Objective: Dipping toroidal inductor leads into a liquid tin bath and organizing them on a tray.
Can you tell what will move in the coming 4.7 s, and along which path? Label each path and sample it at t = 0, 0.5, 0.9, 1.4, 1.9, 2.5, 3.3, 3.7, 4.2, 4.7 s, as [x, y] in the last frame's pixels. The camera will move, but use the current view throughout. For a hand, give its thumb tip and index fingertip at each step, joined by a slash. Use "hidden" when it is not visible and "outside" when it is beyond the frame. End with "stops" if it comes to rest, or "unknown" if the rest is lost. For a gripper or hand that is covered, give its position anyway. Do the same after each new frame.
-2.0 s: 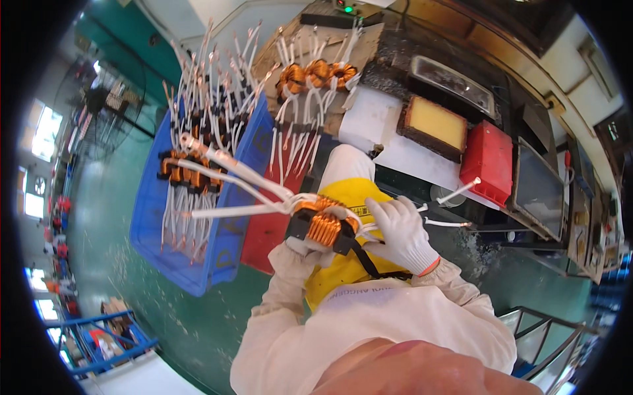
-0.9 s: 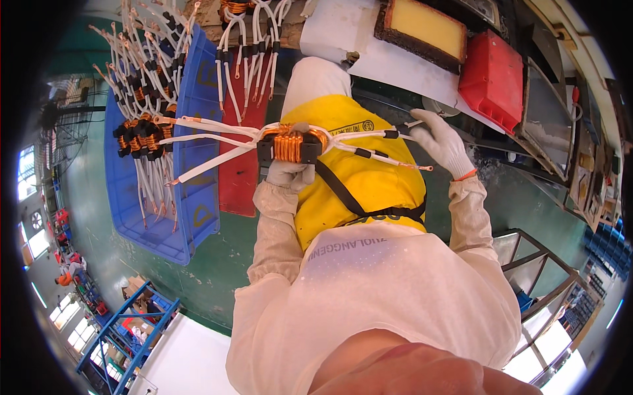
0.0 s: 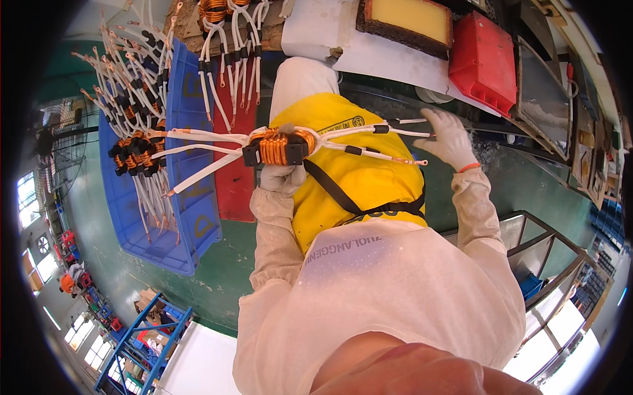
copper toroidal inductor with white leads: [277, 148] [277, 146] [278, 148] [287, 130] [275, 129] [289, 141] [302, 139] [293, 140] stops
left hand: [292, 167]/[274, 128] [293, 166]/[277, 125] [295, 165]/[279, 127] [304, 148]/[301, 114] [306, 150]/[311, 135] [215, 137]/[238, 119] [223, 104]/[239, 107] [181, 94]/[192, 97] [176, 102]/[185, 97] [174, 125]/[170, 121]
right hand: [421, 141]/[425, 112] [421, 139]/[424, 117] [417, 129]/[424, 122] [349, 121]/[345, 88] [270, 141]/[264, 115] [289, 155]/[278, 129] [299, 153]/[287, 128] [296, 152]/[284, 126] [289, 152]/[279, 125] [290, 150]/[281, 123]

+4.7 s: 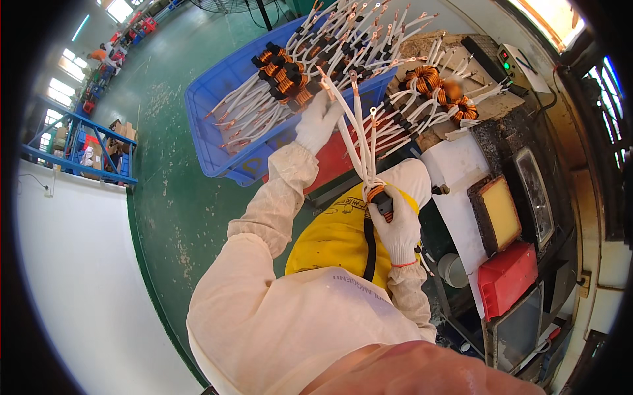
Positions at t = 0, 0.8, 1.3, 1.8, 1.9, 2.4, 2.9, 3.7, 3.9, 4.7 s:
left hand: [338, 105]/[335, 98] [343, 113]/[358, 121] [328, 168]/[333, 185] [306, 140]/[309, 140] [301, 134]/[299, 127] [378, 172]/[380, 162] [376, 144]/[376, 136] [338, 207]/[338, 202] [342, 155]/[361, 158] [333, 134]/[346, 143]

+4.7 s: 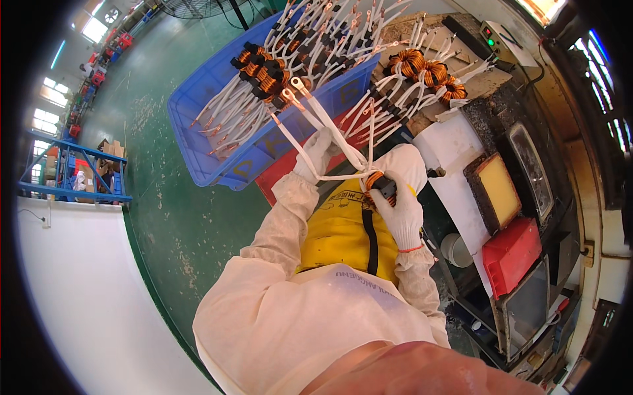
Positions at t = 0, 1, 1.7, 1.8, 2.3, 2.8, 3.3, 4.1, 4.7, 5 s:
copper toroidal inductor with white leads: [381, 188] [383, 189] [383, 188] [385, 187] [380, 190] [382, 193] [382, 194] [467, 262] [520, 279] [527, 276]
left hand: [324, 127]/[339, 134] [321, 110]/[336, 116] [318, 112]/[334, 116] [320, 108]/[339, 112] [323, 95]/[338, 115] [319, 98]/[336, 118] [326, 114]/[342, 133] [445, 163]/[450, 185] [480, 224]/[486, 228] [495, 215]/[492, 232]
right hand: [376, 194]/[388, 175] [377, 195]/[390, 175] [377, 194]/[390, 174] [378, 194]/[391, 174] [374, 196]/[388, 176] [380, 213]/[396, 185] [371, 211]/[393, 184] [451, 280]/[476, 250] [510, 289]/[529, 274] [517, 286]/[533, 271]

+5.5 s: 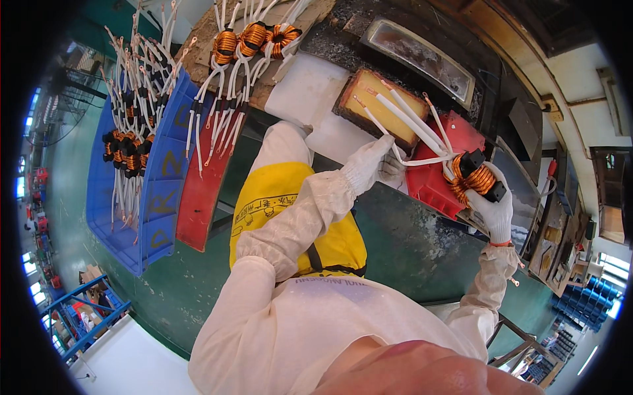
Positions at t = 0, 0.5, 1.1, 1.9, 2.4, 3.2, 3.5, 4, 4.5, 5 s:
left hand: [388, 135]/[399, 156] [387, 133]/[398, 154] [397, 111]/[410, 126] [400, 90]/[414, 108] [389, 133]/[399, 152] [385, 134]/[394, 151] [386, 135]/[395, 152] [386, 135]/[396, 152] [389, 133]/[400, 151] [408, 139]/[415, 153]
right hand: [470, 192]/[482, 166] [470, 191]/[481, 164] [470, 202]/[487, 174] [466, 205]/[486, 179] [471, 196]/[485, 169] [472, 192]/[481, 162] [473, 193]/[482, 163] [473, 192]/[482, 162] [475, 192]/[484, 163] [486, 181]/[486, 160]

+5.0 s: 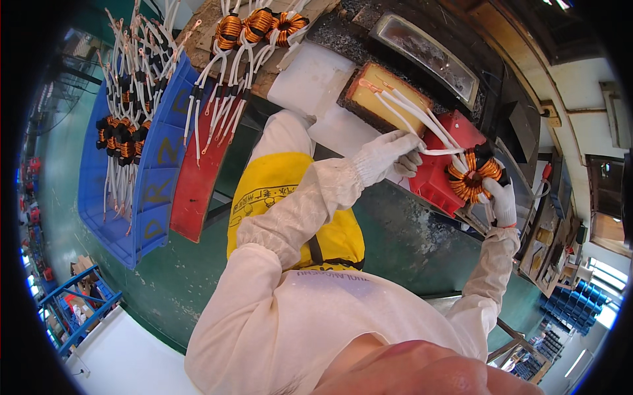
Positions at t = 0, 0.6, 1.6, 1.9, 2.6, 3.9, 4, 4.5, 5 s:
copper toroidal inductor with white leads: [475, 175] [478, 171] [473, 172] [477, 153] [478, 140] stops
left hand: [413, 136]/[419, 149] [417, 143]/[420, 152] [424, 97]/[430, 109] [433, 87]/[425, 81] [425, 87]/[416, 75] [432, 91]/[417, 76] [431, 90]/[416, 76] [429, 90]/[414, 75] [432, 90]/[429, 83]
right hand: [485, 181]/[486, 159] [494, 170]/[486, 165] [472, 179]/[490, 163] [477, 154]/[491, 144] [479, 140]/[491, 129] [481, 131]/[492, 123] [480, 130]/[492, 123] [482, 130]/[492, 123] [486, 129]/[491, 124]

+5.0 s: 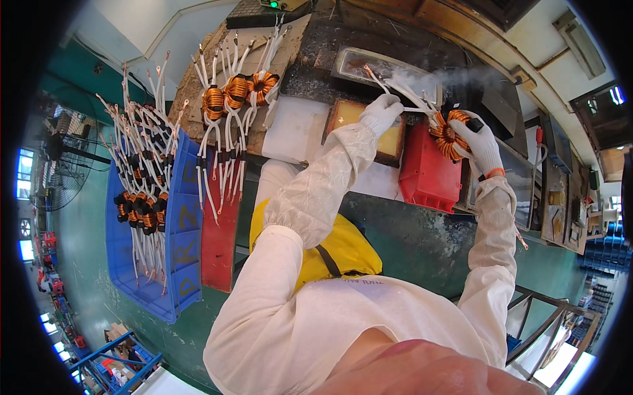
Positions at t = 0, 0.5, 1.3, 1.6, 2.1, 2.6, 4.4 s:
copper toroidal inductor with white leads: [453, 133] [453, 134] [454, 133] [453, 134] [454, 134] [453, 133] [460, 178]
left hand: [399, 106]/[395, 100] [395, 93]/[397, 95] [395, 92]/[398, 95] [395, 92]/[397, 96] [395, 92]/[397, 95] [394, 92]/[396, 95] [422, 132]/[426, 127]

